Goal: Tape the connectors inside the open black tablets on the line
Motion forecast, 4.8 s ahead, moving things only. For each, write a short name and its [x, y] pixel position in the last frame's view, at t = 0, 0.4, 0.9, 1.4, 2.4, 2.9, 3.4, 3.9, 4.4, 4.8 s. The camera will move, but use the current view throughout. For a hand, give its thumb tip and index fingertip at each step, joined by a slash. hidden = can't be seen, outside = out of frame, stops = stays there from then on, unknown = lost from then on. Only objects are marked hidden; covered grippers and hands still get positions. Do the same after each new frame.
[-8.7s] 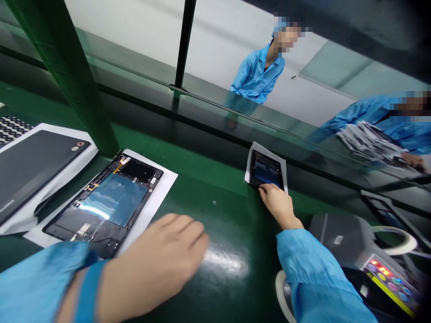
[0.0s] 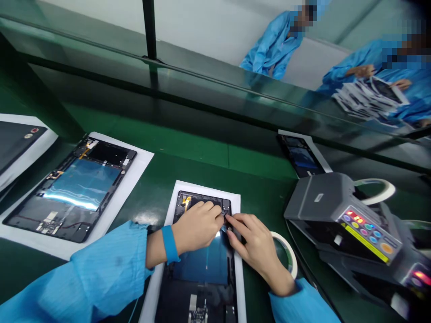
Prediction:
black tweezers: [240, 228] [239, 231] [198, 203] [197, 202] hidden hidden hidden [376, 273] [241, 217] [239, 216]
small strip of white tape: [225, 229] [228, 229] [187, 198] [187, 196] [193, 194] stops
small piece of white tape: hidden hidden hidden hidden hidden [335, 230] [335, 230] [349, 245] [231, 213] [230, 213]
left hand: [216, 226]/[218, 224] [205, 234]/[205, 229] [187, 230]/[189, 206] [189, 232]/[188, 208] [185, 230]/[187, 208] [184, 217]/[189, 196] [187, 213]/[194, 197] [187, 218]/[191, 201] [226, 217]/[223, 215] [226, 214]/[222, 217]
right hand: [230, 229]/[227, 218] [234, 231]/[229, 219] [195, 201]/[193, 195] [194, 200]/[193, 195] [194, 213]/[185, 202] [359, 292]/[389, 291] [364, 269]/[386, 269] [353, 256]/[358, 256] [239, 214]/[236, 210] [238, 215]/[236, 211]

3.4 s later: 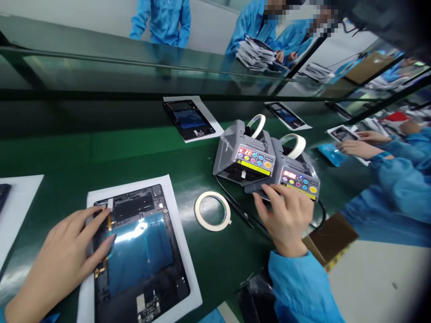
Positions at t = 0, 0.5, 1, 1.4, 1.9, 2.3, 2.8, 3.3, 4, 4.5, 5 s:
open black tablet on white paper: [189, 118] [189, 118] [189, 118] [189, 118] [189, 118] [189, 118] [189, 118] [189, 118] [143, 131] [122, 282] [130, 285]
black tweezers: hidden [256, 198] [168, 206] [166, 206] [164, 207] [164, 207] hidden hidden hidden hidden hidden
small piece of white tape: [243, 175] [247, 184] [166, 205] [164, 205] [162, 206] [161, 205] [160, 206] [159, 207] [160, 209] hidden hidden
left hand: [107, 234]/[110, 212] [106, 240]/[109, 219] [155, 213]/[153, 212] [154, 210]/[154, 215] [155, 210]/[154, 216] [154, 210]/[153, 217] [155, 211]/[153, 217] [153, 215]/[153, 216] [145, 152]/[149, 152] outside outside
right hand: [258, 196]/[265, 190] [245, 192]/[245, 192] [165, 204]/[163, 202] [165, 205]/[163, 202] [164, 205]/[163, 202] [164, 205]/[163, 203] [162, 206]/[161, 207] [166, 225]/[158, 209] [170, 232]/[163, 216] unknown

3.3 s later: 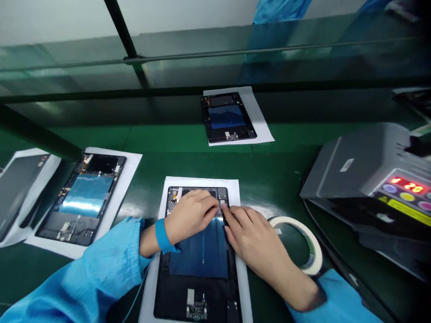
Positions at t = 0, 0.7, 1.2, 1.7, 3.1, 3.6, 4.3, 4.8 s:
open black tablet on white paper: [228, 117] [220, 118] [228, 302] [193, 267] [200, 251] stops
black tweezers: hidden hidden hidden hidden [371, 242] [386, 238] [211, 224] [194, 202]
small piece of white tape: [385, 217] [385, 217] [385, 217] [385, 217] [385, 217] [374, 214] [203, 213] [194, 197]
left hand: [215, 209]/[214, 210] [217, 142]/[220, 142] outside outside unknown
right hand: [227, 225]/[222, 206] [230, 235]/[226, 214] unknown

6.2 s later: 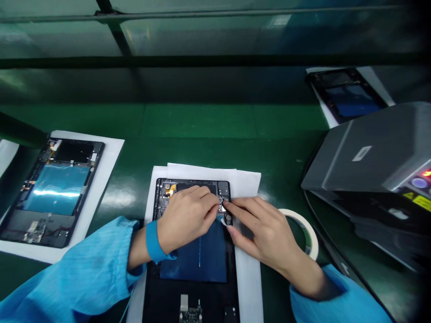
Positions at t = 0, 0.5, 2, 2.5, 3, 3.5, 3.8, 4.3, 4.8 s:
black tweezers: hidden hidden hidden hidden hidden hidden hidden [274, 284] [179, 194]
small piece of white tape: [224, 223] [221, 224] [221, 199] [221, 198] [221, 198] [222, 197] [222, 197] hidden hidden
small strip of white tape: outside outside outside outside outside outside outside [250, 253] [167, 187]
left hand: [216, 204]/[215, 208] [216, 205]/[214, 208] [215, 204]/[212, 210] [215, 205]/[212, 209] [214, 203]/[212, 209] [213, 198]/[211, 200] [214, 199]/[213, 200] [165, 219]/[168, 195] [168, 223]/[170, 197]
right hand: [230, 224]/[224, 205] [228, 224]/[223, 205] [227, 206]/[226, 201] [226, 205]/[224, 201] [225, 210]/[220, 202] outside outside [258, 263]/[247, 252] [178, 190]/[173, 184]

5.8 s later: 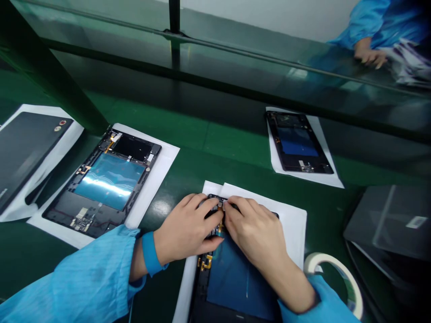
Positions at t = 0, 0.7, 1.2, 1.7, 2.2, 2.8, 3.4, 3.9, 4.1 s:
open black tablet on white paper: [298, 141] [298, 141] [287, 134] [281, 132] [311, 137] stops
black tweezers: [234, 206] [255, 239] hidden hidden hidden hidden hidden hidden hidden
left hand: [220, 236]/[220, 215] [220, 211]/[218, 192] [222, 212]/[222, 201] [224, 215]/[222, 209] [224, 213]/[221, 217] [231, 209]/[222, 207] [225, 204]/[222, 208] [227, 204]/[225, 204] [229, 212]/[230, 207]
right hand: [231, 209]/[226, 205] [262, 255]/[251, 237] [292, 167]/[287, 163] [288, 161]/[286, 165] [239, 211]/[229, 204] [241, 212]/[227, 202] [242, 221]/[226, 211] stops

